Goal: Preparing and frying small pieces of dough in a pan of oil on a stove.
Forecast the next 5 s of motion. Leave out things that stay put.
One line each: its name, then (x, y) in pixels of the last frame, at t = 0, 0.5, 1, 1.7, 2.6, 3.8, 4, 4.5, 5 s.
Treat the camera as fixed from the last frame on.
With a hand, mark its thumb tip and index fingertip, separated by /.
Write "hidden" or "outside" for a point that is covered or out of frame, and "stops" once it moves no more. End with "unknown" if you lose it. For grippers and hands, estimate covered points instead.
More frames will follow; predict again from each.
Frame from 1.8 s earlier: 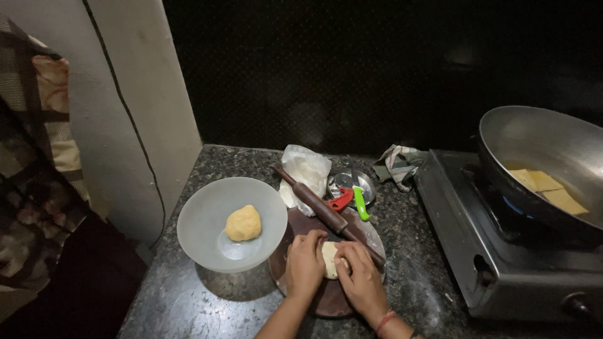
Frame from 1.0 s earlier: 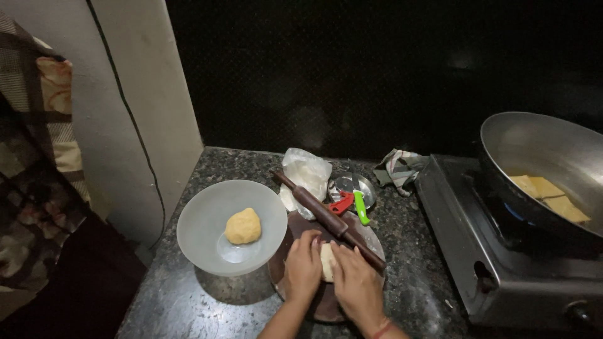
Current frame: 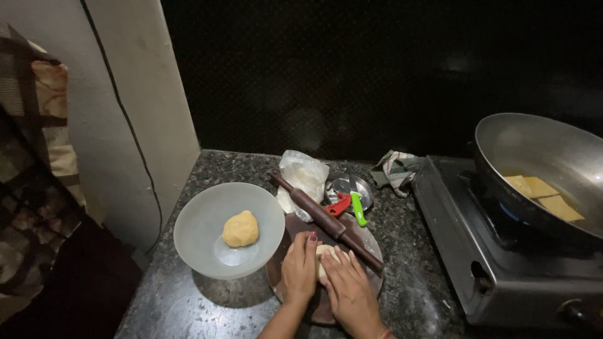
round white dough patty: (325, 261) (327, 261) (325, 261) (330, 263) (332, 262) (329, 266) (330, 268) stops
left hand: (311, 237)/(313, 236) (312, 237)/(315, 241) (315, 238)/(315, 240) (311, 238)/(313, 236) (314, 239)/(315, 239) (317, 242)/(316, 242) (321, 245)/(320, 237) (328, 247)/(324, 240) (328, 246)/(325, 241)
right hand: (323, 279)/(324, 254) (324, 279)/(329, 257) (324, 281)/(328, 247) (318, 294)/(323, 252) (323, 286)/(328, 254) (322, 290)/(331, 246) (325, 292)/(333, 248) stops

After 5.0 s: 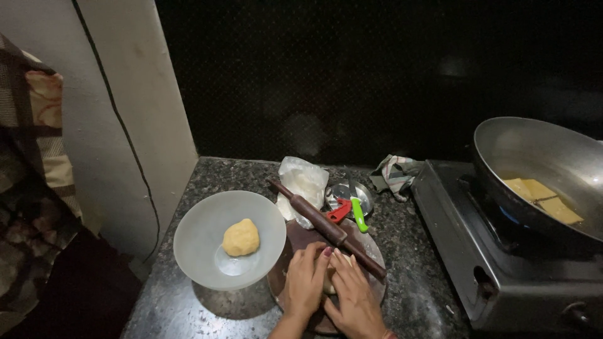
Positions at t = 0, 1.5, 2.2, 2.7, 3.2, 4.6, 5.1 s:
round white dough patty: (330, 278) (332, 273) (332, 274) (332, 274) (332, 274) (330, 273) (342, 269)
right hand: (326, 297)/(330, 266) (326, 294)/(326, 264) (326, 295)/(326, 262) (325, 295)/(325, 263) (326, 295)/(326, 262) (324, 297)/(325, 261) (332, 287)/(335, 254)

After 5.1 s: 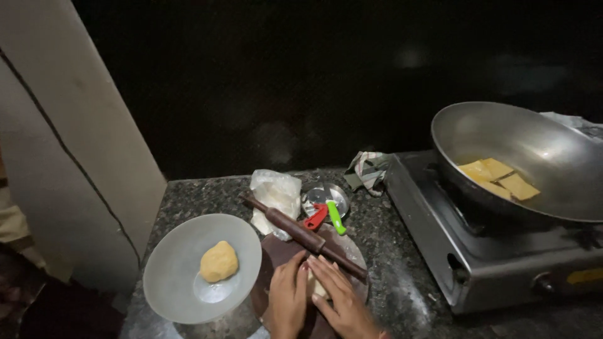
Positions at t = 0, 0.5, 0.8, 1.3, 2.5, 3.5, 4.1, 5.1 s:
round white dough patty: (317, 282) (403, 286) stops
wire skimmer with yellow handle: hidden outside outside (554, 189) (538, 130) (513, 145) (525, 143) (529, 145)
yellow dough square: (475, 171) (475, 171) (475, 171) (475, 171) (475, 171) (475, 171) (495, 180) (557, 190)
yellow dough square: (496, 169) (496, 169) (496, 169) (496, 169) (496, 169) (496, 169) (508, 173) (520, 172)
left hand: (302, 269)/(302, 253) (340, 216)/(339, 204) (466, 152)/(434, 112) (468, 145)/(426, 121) (483, 121)/(430, 111) (504, 107)/(455, 109) stops
right hand: (314, 298)/(312, 264) (406, 248)/(391, 240) (504, 158)/(485, 133) (565, 178)/(571, 176) (569, 137)/(563, 135) (526, 148)/(518, 145) (540, 148)/(530, 143) (547, 149)/(536, 145)

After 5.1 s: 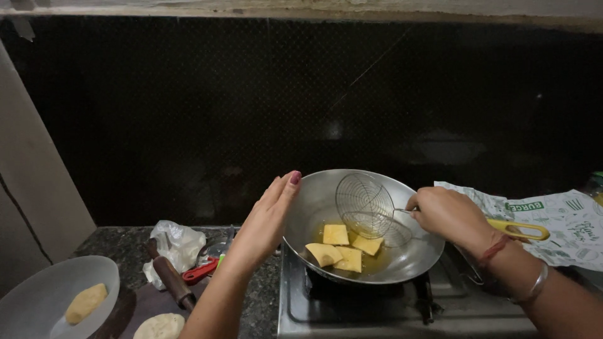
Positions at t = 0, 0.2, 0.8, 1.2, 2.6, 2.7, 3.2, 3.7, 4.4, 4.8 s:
wire skimmer with yellow handle: (392, 209) (389, 211) (384, 207) (371, 215) (373, 210) (374, 212) (371, 215) (388, 205) (408, 214) (395, 210)
yellow dough square: (335, 234) (338, 233) (328, 225) (315, 235) (323, 234) stops
yellow dough square: (367, 244) (367, 244) (367, 244) (367, 244) (368, 237) (367, 238) (365, 236) (364, 237) (357, 238) (344, 244)
right hand: (414, 215)/(411, 210) (410, 215)/(408, 210) (405, 212)/(405, 206) (389, 223)/(390, 216) (397, 220)/(397, 213) (398, 221)/(396, 214) (395, 226)/(391, 216) (412, 212)/(410, 206) (432, 219)/(426, 212) (421, 220)/(417, 214)

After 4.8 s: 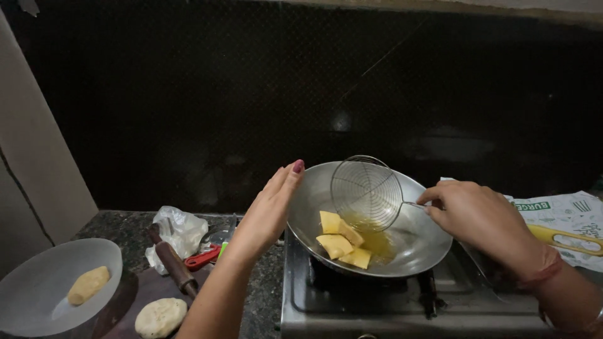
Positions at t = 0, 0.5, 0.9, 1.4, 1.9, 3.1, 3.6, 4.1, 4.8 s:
wire skimmer with yellow handle: (401, 202) (387, 220) (385, 221) (391, 219) (398, 218) (407, 220) (406, 207) (398, 219) (416, 214)
yellow dough square: (334, 246) (334, 246) (334, 246) (338, 246) (344, 242) (365, 235) (366, 233) (348, 249) (340, 251)
yellow dough square: (350, 234) (345, 241) (348, 242) (352, 238) (358, 236) (370, 222) (374, 206) (363, 217) (355, 224)
yellow dough square: (357, 257) (357, 257) (357, 257) (363, 254) (371, 250) (386, 230) (386, 226) (378, 235) (369, 243)
left hand: (295, 166)/(303, 171) (298, 166)/(300, 169) (296, 168)/(302, 170) (297, 170)/(295, 169) (300, 174)/(305, 174) (299, 177)/(298, 174) (298, 174)/(306, 184) (298, 177)/(298, 176) (298, 177)/(302, 176)
right hand: (429, 212)/(424, 206) (414, 234)/(406, 222) (410, 237)/(403, 222) (416, 234)/(411, 222) (424, 230)/(421, 221) (436, 234)/(427, 222) (438, 225)/(430, 211) (431, 236)/(416, 218) (438, 226)/(432, 211)

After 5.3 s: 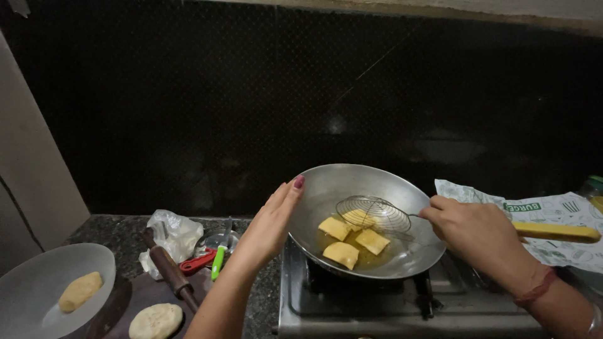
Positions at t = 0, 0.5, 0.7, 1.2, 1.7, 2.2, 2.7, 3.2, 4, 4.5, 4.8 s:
wire skimmer with yellow handle: (408, 215) (414, 214) (415, 216) (415, 212) (393, 231) (403, 224) (405, 223) (407, 221) (402, 217) (404, 214) (402, 219)
yellow dough square: (341, 254) (341, 254) (341, 254) (341, 254) (341, 254) (336, 253) (341, 252) (341, 252) (363, 229) stops
yellow dough square: (372, 241) (371, 245) (371, 249) (365, 250) (350, 260) (362, 248) (375, 237) (372, 241) (349, 243) stops
left hand: (295, 184)/(298, 179) (293, 184)/(298, 183) (292, 184)/(292, 185) (293, 183)/(300, 191) (292, 182)/(300, 183) (293, 183)/(300, 184) (292, 183)/(297, 185) (292, 184)/(298, 185) (293, 184)/(300, 187) (292, 184)/(297, 185) (291, 186)/(289, 184)
right hand: (429, 228)/(428, 218) (438, 229)/(428, 214) (440, 226)/(430, 215) (445, 224)/(444, 217) (420, 242)/(412, 232) (433, 240)/(421, 222) (428, 237)/(420, 221) (433, 237)/(426, 221) (425, 229)/(420, 215) (430, 228)/(424, 214) (430, 236)/(417, 219)

